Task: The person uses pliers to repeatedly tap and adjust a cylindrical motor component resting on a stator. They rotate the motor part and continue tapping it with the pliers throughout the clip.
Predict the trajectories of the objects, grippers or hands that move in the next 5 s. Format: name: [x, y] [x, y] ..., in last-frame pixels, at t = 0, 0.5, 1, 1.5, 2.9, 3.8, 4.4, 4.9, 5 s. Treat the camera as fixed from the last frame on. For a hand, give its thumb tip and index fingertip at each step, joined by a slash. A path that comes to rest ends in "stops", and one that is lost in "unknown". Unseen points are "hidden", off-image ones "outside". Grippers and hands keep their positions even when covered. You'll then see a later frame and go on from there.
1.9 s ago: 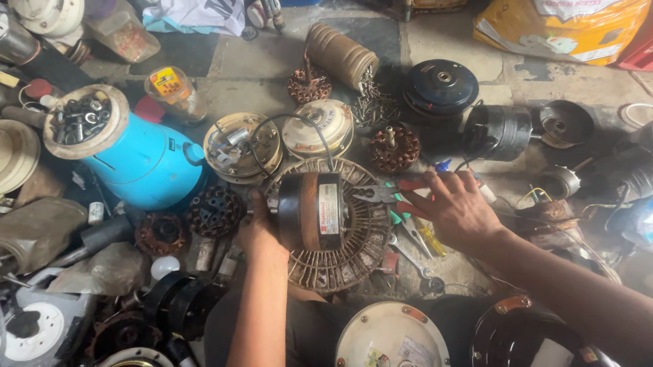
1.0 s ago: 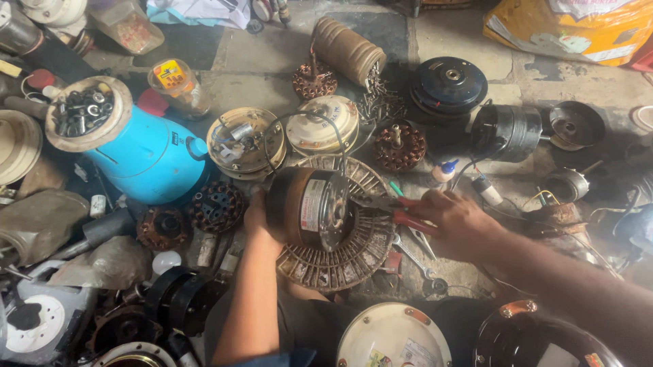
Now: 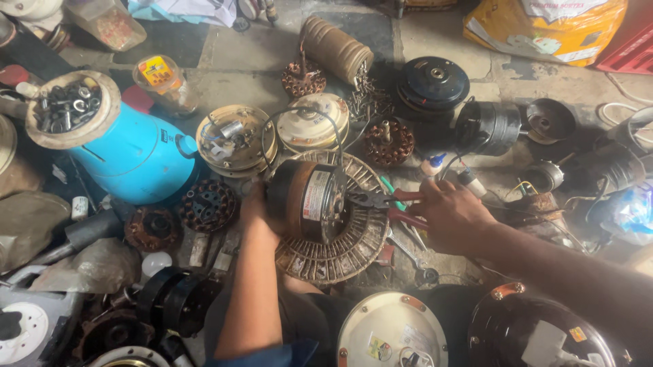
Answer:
red-handled pliers: [393, 204] [392, 206] [391, 211] [394, 209] [391, 230] [423, 215] [422, 210] [400, 211] [398, 216]
left hand: [256, 181]/[273, 178] [251, 182]/[263, 179] [262, 177]/[267, 174] [262, 179]/[281, 177] [265, 177]/[277, 174] [258, 183]/[261, 176] [254, 186]/[260, 177] [242, 179]/[254, 182] [232, 182]/[253, 182]
right hand: [420, 220]/[408, 200] [406, 225]/[389, 217] [410, 230]/[388, 219] [413, 228]/[397, 201] [420, 260]/[394, 232] [439, 249]/[416, 214] [379, 231]/[380, 228] [368, 237]/[368, 233] [365, 244]/[366, 240]

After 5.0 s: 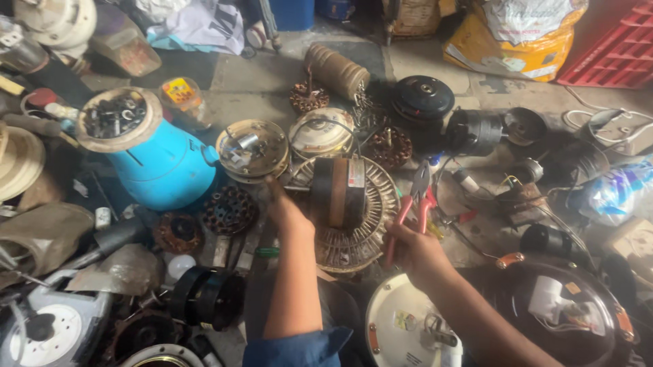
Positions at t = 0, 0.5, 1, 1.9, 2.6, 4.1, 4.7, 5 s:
red-handled pliers: [417, 200] [419, 211] [453, 202] [466, 190] [421, 194] stops
left hand: [272, 177]/[285, 181] [288, 186]/[288, 184] [284, 180]/[288, 181] [289, 184]/[295, 181] [290, 181]/[297, 178] [286, 185]/[291, 178] [288, 179]/[292, 180] [294, 183]/[298, 177]
right hand: [391, 224]/[390, 224] [395, 236]/[391, 237] [435, 246]/[439, 228] [469, 234]/[462, 190] [436, 210]/[423, 190] [436, 218]/[422, 200] [430, 214]/[425, 195] [431, 213]/[429, 193]

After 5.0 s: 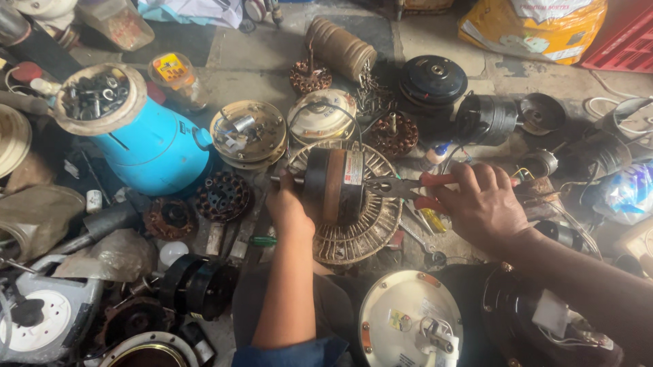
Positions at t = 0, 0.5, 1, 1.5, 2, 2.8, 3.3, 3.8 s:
black cylindrical motor with brown band: [334, 186] [335, 182] [337, 179] [339, 185] [325, 179] [321, 178] [318, 179] [333, 195]
red-handled pliers: [418, 189] [421, 194] [420, 193] [420, 195] [414, 195] [407, 201] [403, 199] [441, 193]
left hand: [283, 170]/[288, 163] [287, 166]/[291, 164] [285, 170]/[288, 159] [321, 177]/[283, 171] [335, 180]/[274, 155] [335, 181]/[273, 156] [336, 178]/[277, 150] [274, 189]/[268, 183]
right hand: [431, 208]/[430, 186] [449, 218]/[423, 208] [451, 215]/[426, 206] [454, 218]/[424, 206] [446, 211]/[431, 186] [442, 219]/[417, 208] [441, 213]/[421, 198] [457, 226]/[440, 199]

